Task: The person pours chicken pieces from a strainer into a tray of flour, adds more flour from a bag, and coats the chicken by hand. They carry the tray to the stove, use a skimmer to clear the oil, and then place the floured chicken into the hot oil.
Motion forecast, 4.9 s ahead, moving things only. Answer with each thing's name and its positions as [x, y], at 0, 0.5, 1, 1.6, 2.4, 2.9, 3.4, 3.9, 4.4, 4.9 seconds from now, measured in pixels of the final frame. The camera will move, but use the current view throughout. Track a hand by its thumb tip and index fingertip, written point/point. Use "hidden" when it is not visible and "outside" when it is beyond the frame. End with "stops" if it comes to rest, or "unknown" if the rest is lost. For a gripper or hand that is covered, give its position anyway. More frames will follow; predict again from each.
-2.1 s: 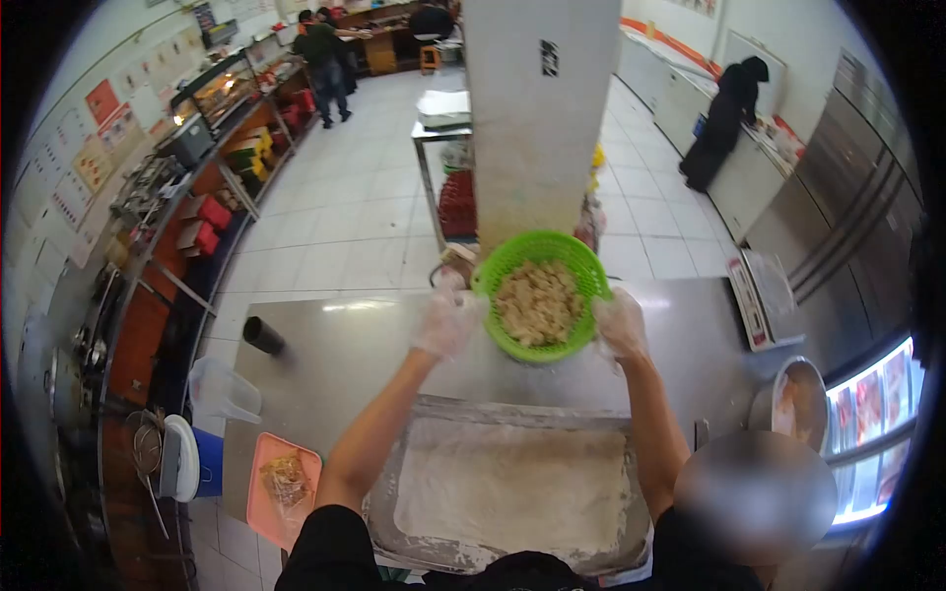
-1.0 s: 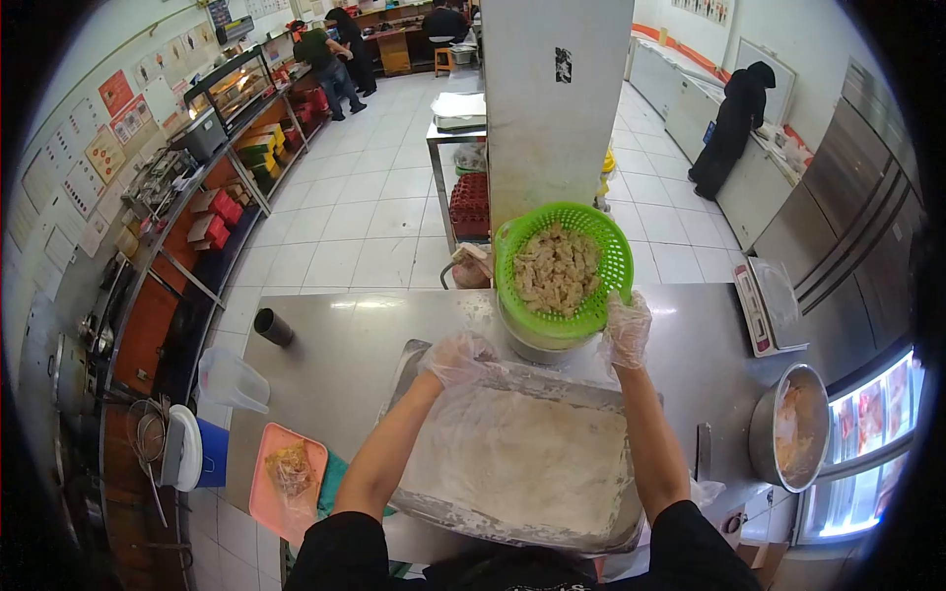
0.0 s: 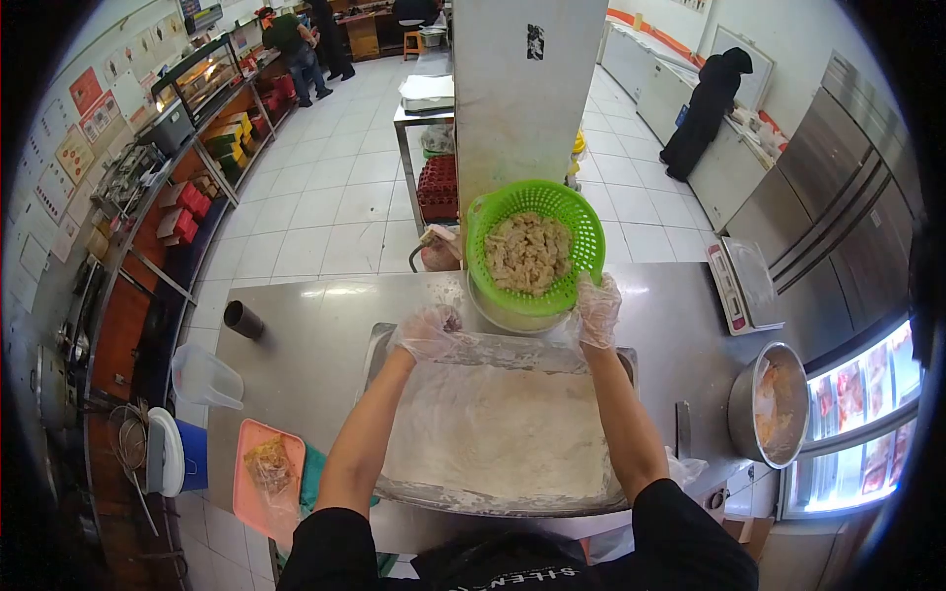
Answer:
green plastic strainer: [535, 248] [534, 261] [511, 362] [521, 317] [525, 280] stops
pile of chicken pieces: [528, 253] [529, 272] [515, 385] [499, 465] stops
clear plastic bag of flour: [684, 470] [684, 470] [684, 470] [684, 470] [684, 470] [662, 487] [689, 514] [719, 484] [619, 507] [578, 501]
left hand: [469, 342]/[453, 327] [471, 341]/[458, 309] [444, 401]/[440, 386] [431, 400]/[418, 383] [671, 463]/[657, 459] [700, 469]/[697, 463] [739, 487]/[731, 481] [757, 519]/[749, 514] [687, 545]/[690, 527] [514, 455]/[506, 455]
right hand: [583, 275]/[583, 280] [579, 293]/[577, 291] [575, 402]/[583, 372] [594, 359]/[597, 346] [772, 531]/[765, 527] [643, 535]/[645, 537] [632, 511]/[655, 505] [648, 511]/[653, 494] [641, 534]/[630, 501] [622, 503]/[620, 479]

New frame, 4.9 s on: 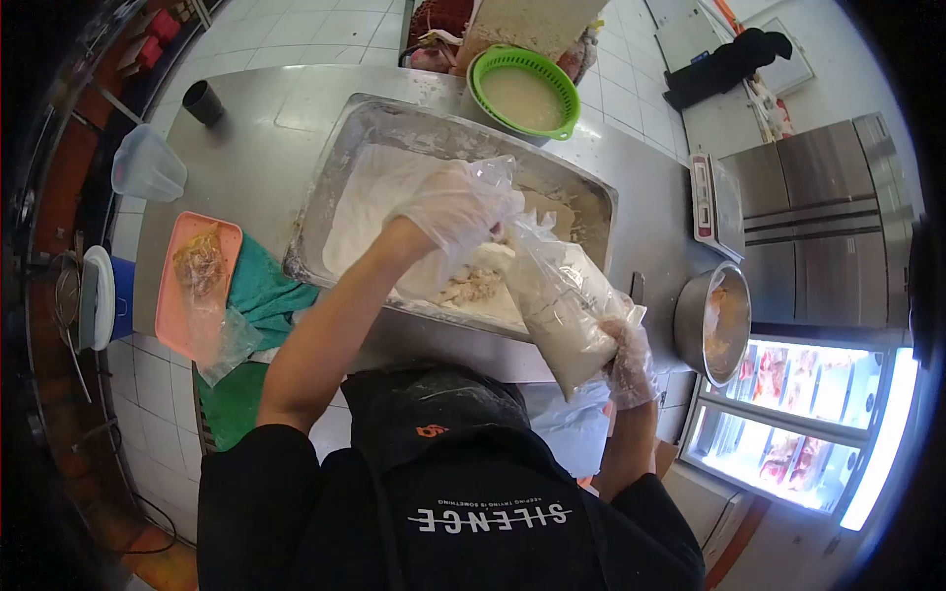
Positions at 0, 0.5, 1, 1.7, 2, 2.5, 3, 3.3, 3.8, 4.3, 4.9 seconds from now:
pile of chicken pieces: [470, 284] [470, 284] [470, 284] [470, 284] [470, 284] [470, 284] [470, 284] [470, 284] [470, 284] [470, 284] [447, 247]
clear plastic bag of flour: [562, 303] [564, 283] [557, 273] [588, 275] [585, 240] [615, 228] [663, 293] [660, 296] [629, 310] [635, 315] [637, 299]
left hand: [510, 217]/[497, 220] [477, 186]/[468, 194] [465, 188]/[463, 193] [745, 251]/[731, 235] [793, 250]/[764, 194] [660, 234]/[650, 159] [692, 286]/[692, 265] [680, 306]/[681, 288] [657, 330]/[656, 312] [627, 327]/[619, 301] [417, 231]/[407, 224]
right hand: [605, 321]/[600, 298] [610, 292]/[610, 261] [616, 284]/[611, 253] [618, 300]/[590, 264] [587, 258]/[557, 236] [626, 260]/[620, 224] [642, 317]/[646, 295] [650, 324]/[651, 312] [644, 321]/[644, 311] [669, 324]/[681, 315] [458, 260]/[469, 217]

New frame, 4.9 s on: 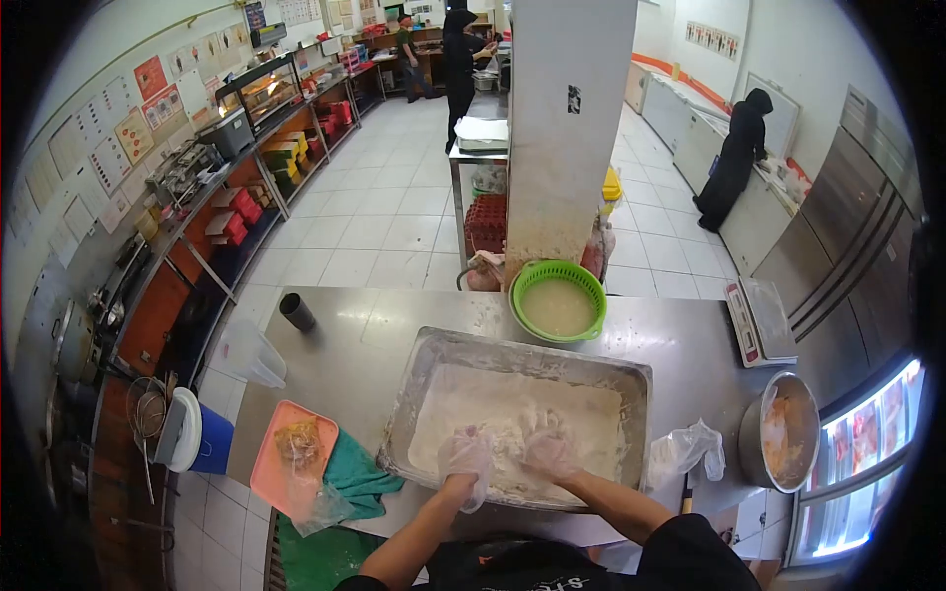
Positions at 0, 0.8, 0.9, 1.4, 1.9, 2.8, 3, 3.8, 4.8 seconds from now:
pile of chicken pieces: [510, 445] [527, 455] [528, 455] [535, 445] [537, 446] [529, 456] stops
left hand: [483, 434]/[475, 429] [508, 438]/[491, 442] [506, 431]/[486, 436] [519, 424]/[540, 435] [519, 407]/[494, 402] [514, 436]/[505, 442] [513, 431]/[505, 440] [521, 438]/[511, 436] [514, 429]/[538, 443]
right hand: [516, 455]/[523, 421] [542, 428]/[567, 413] [543, 430]/[564, 421] [548, 426]/[538, 433] [543, 400]/[556, 399] [531, 434]/[545, 429] [531, 426]/[543, 417] [533, 430]/[540, 414] [547, 429]/[537, 439]

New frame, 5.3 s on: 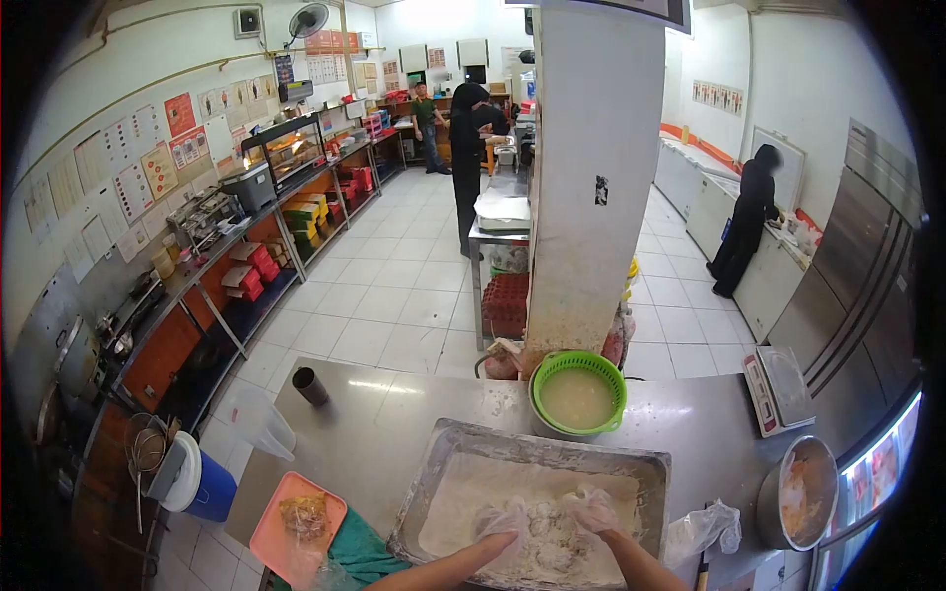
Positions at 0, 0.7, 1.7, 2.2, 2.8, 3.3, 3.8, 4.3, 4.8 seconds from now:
pile of chicken pieces: [547, 532] [544, 546] [544, 528] [543, 524] [544, 516] [549, 511] [538, 520] [544, 515] [536, 528]
left hand: [516, 507]/[505, 514] [526, 541]/[527, 538] [505, 544]/[514, 545] [525, 518]/[553, 515] [524, 500]/[549, 507] [528, 473]/[514, 477] [513, 514]/[520, 516] [521, 490]/[509, 490] [521, 508]/[518, 508]
right hand: [566, 500]/[580, 490] [548, 529]/[565, 531] [594, 518]/[589, 520] [574, 515]/[543, 515] [560, 493]/[541, 499] [567, 480]/[561, 472] [559, 503]/[562, 502] [574, 499]/[570, 495] [550, 491]/[545, 494]

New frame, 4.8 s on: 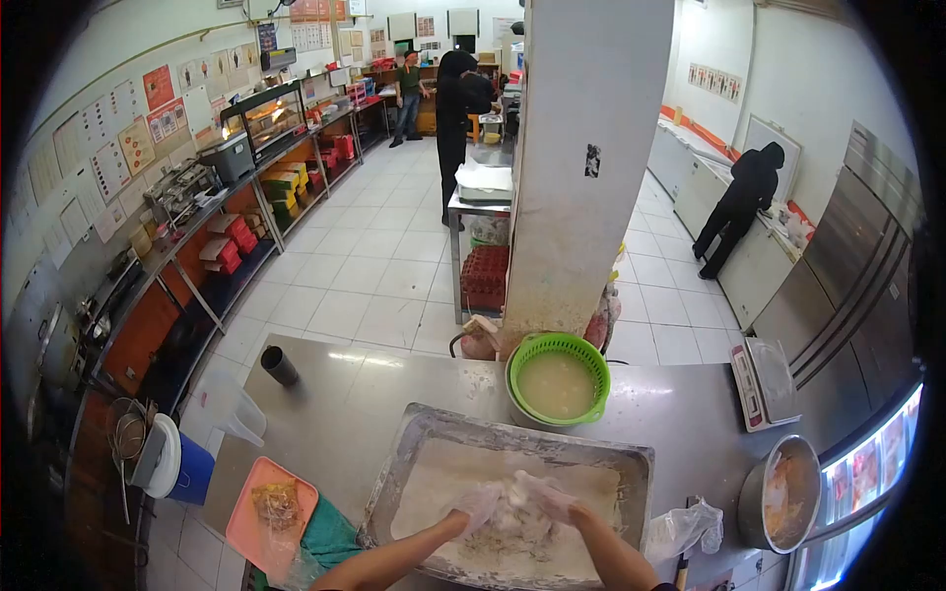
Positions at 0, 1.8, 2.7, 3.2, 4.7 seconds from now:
pile of chicken pieces: [511, 520] [520, 498] [507, 524] stops
left hand: [496, 499]/[494, 498] [513, 488]/[533, 488] [454, 502]/[469, 506] [467, 509]/[477, 512] [473, 508]/[487, 513]
right hand: [526, 484]/[521, 486] [523, 487]/[521, 476] [542, 489]/[541, 490] [559, 514]/[550, 513] [549, 497]/[551, 492]

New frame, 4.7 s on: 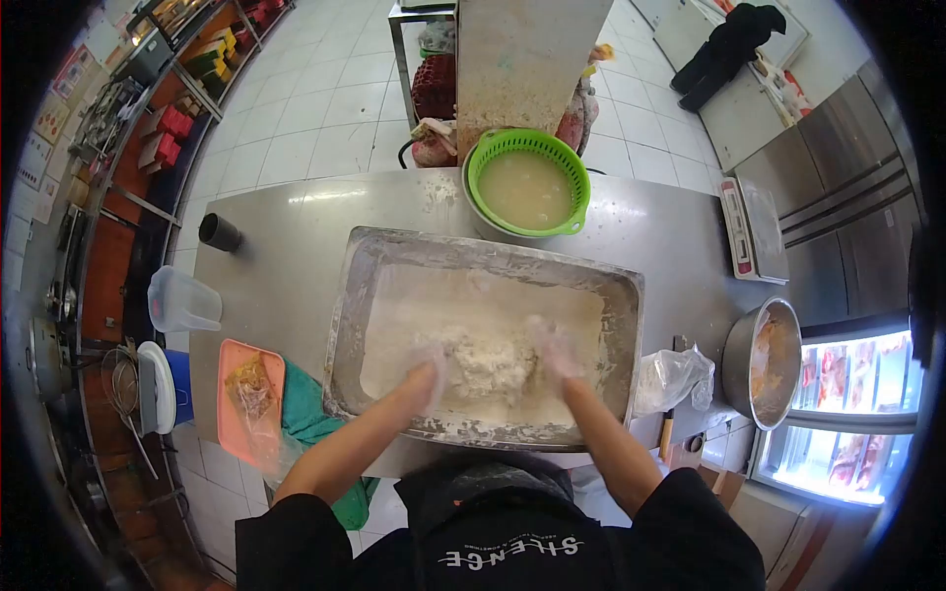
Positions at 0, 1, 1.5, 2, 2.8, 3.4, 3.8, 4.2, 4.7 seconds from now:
pile of chicken pieces: [489, 363] [495, 339] [496, 336] [495, 352] [496, 353] [489, 364] [497, 350] [491, 339] [503, 342]
left hand: [445, 344]/[461, 347] [494, 353]/[510, 355] [466, 303]/[453, 305] [459, 323]/[461, 316] [452, 321]/[451, 320] [457, 344]/[471, 342] [465, 343]/[487, 350] [493, 364]/[508, 372] [459, 321]/[459, 319]
right hand: [526, 327]/[528, 321] [497, 356]/[489, 355] [529, 296]/[533, 289] [523, 314]/[512, 316] [529, 302]/[528, 295] [501, 334]/[509, 320] [531, 318]/[510, 325] [500, 374]/[492, 372] [545, 315]/[553, 305]

